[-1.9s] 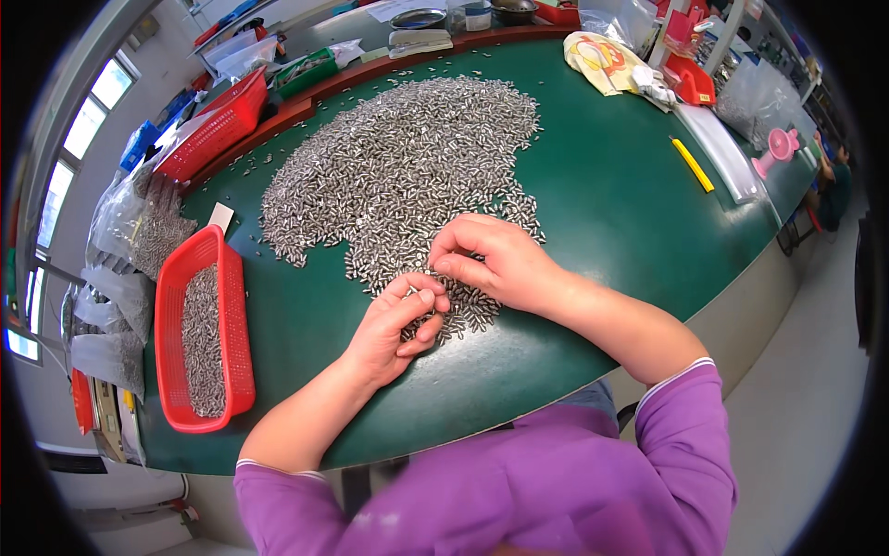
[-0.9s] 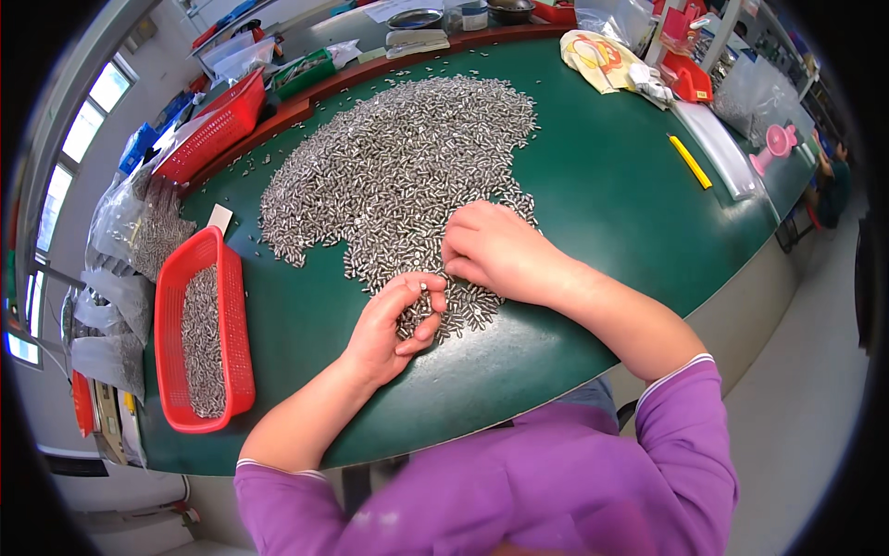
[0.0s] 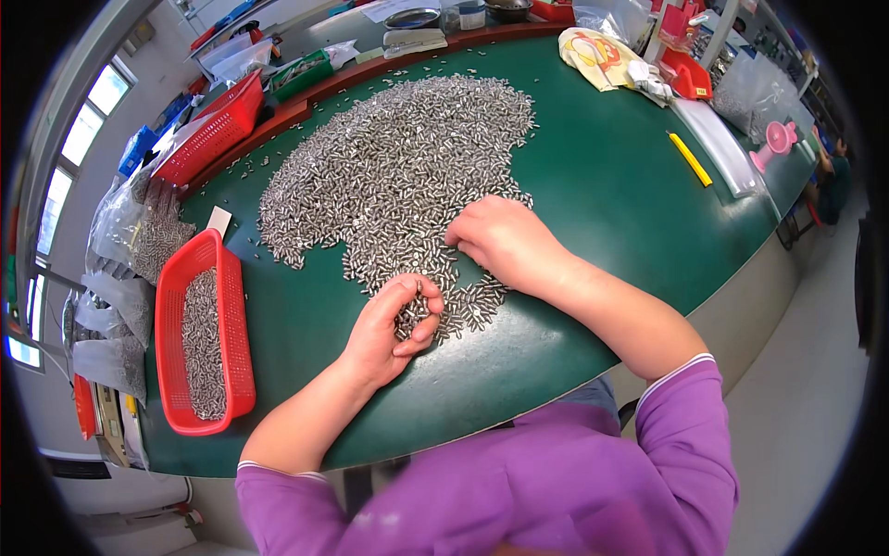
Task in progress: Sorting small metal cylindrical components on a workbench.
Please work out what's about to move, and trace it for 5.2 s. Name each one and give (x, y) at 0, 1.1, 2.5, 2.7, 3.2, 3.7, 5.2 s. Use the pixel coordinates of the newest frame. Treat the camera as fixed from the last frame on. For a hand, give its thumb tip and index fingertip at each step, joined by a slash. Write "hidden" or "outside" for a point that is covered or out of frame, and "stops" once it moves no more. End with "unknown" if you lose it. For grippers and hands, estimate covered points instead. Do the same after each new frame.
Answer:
handful of small metal cylinders: (411, 314) (414, 325) (405, 299) (300, 274) hidden hidden hidden
left hand: (410, 282)/(426, 289) (423, 287)/(427, 286) (397, 260)/(415, 271) (280, 245)/(298, 249) (154, 275)/(177, 266) (369, 220)/(366, 188) (417, 267)/(431, 266)
right hand: (463, 247)/(459, 241) (438, 290)/(435, 277) (456, 246)/(455, 239) (459, 238)/(455, 231) (461, 234)/(453, 223) (461, 223)/(450, 206) (449, 241)/(432, 219)

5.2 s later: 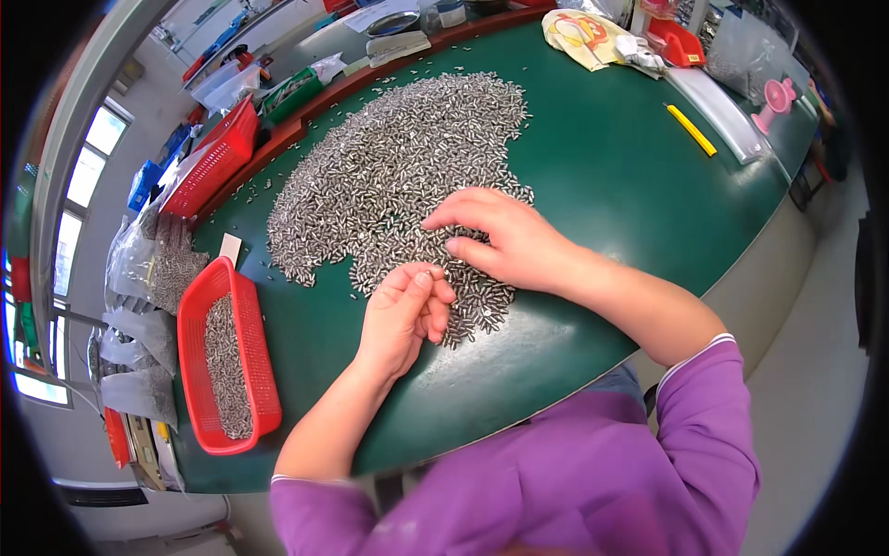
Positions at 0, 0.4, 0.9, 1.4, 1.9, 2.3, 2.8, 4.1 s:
right hand: (451, 244)/(432, 225) (462, 245)/(453, 236) (463, 264)/(446, 245) (451, 264)/(441, 252) (463, 265)/(452, 253) (442, 268)/(435, 258) (462, 264)/(451, 246) (461, 247)/(454, 239)

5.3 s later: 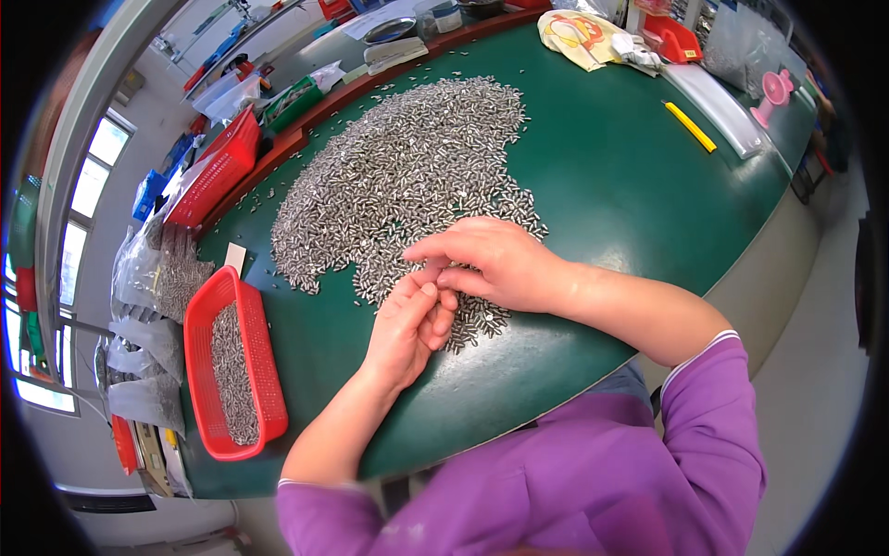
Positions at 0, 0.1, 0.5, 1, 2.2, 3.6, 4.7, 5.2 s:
left hand: (432, 280)/(448, 267) (434, 280)/(450, 266) (420, 280)/(438, 280) (430, 280)/(439, 279) (424, 277)/(439, 281) (423, 278)/(435, 281) (421, 281)/(437, 284) (431, 283)/(435, 276)
right hand: (444, 279)/(415, 256) (445, 280)/(412, 252) (463, 268)/(453, 258) (448, 287)/(433, 269) (457, 274)/(442, 259) (455, 261)/(444, 249) (457, 280)/(449, 267) (445, 278)/(432, 269)

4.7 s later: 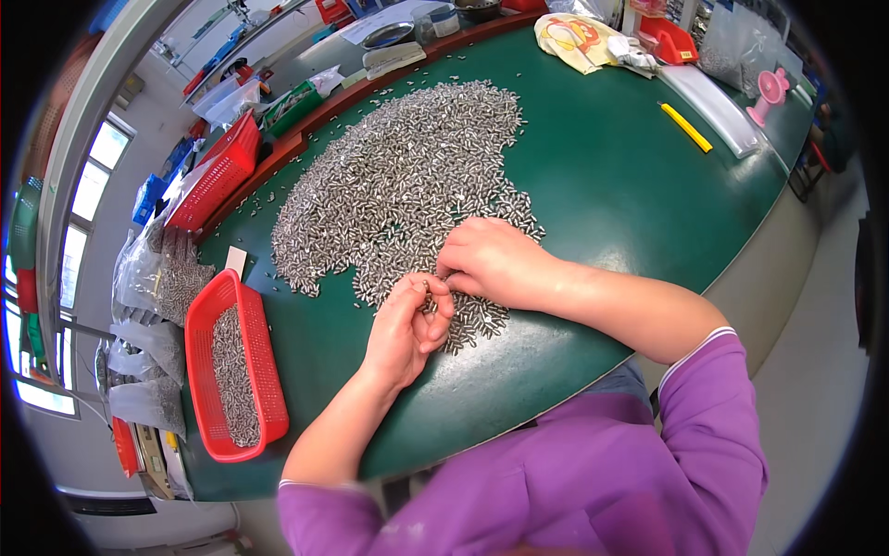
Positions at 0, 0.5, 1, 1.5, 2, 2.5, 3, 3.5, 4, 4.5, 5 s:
right hand: (455, 282)/(447, 269) (442, 280)/(430, 271) (458, 272)/(453, 264) (444, 287)/(436, 273) (455, 282)/(453, 270) (452, 271)/(451, 262) (463, 264)/(453, 251) (441, 276)/(438, 267) (465, 274)/(462, 263) (440, 283)/(431, 277) (463, 272)/(460, 265)

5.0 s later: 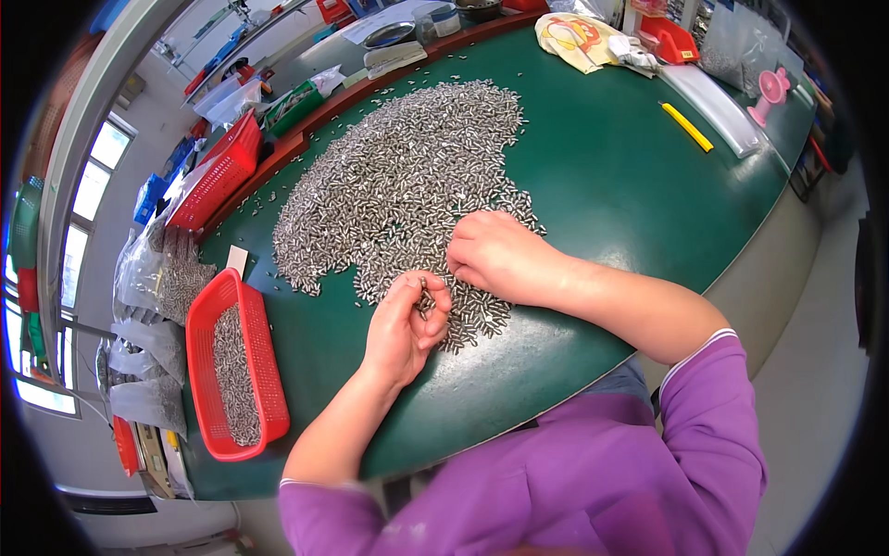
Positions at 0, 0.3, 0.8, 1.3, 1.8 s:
left hand: (411, 277)/(432, 282) (408, 279)/(426, 279) (420, 287)/(433, 276) (429, 284)/(438, 278) (426, 282)/(433, 277)
right hand: (463, 271)/(461, 264) (478, 261)/(470, 252) (473, 257)/(470, 250) (451, 251)/(447, 245) (472, 257)/(467, 240)

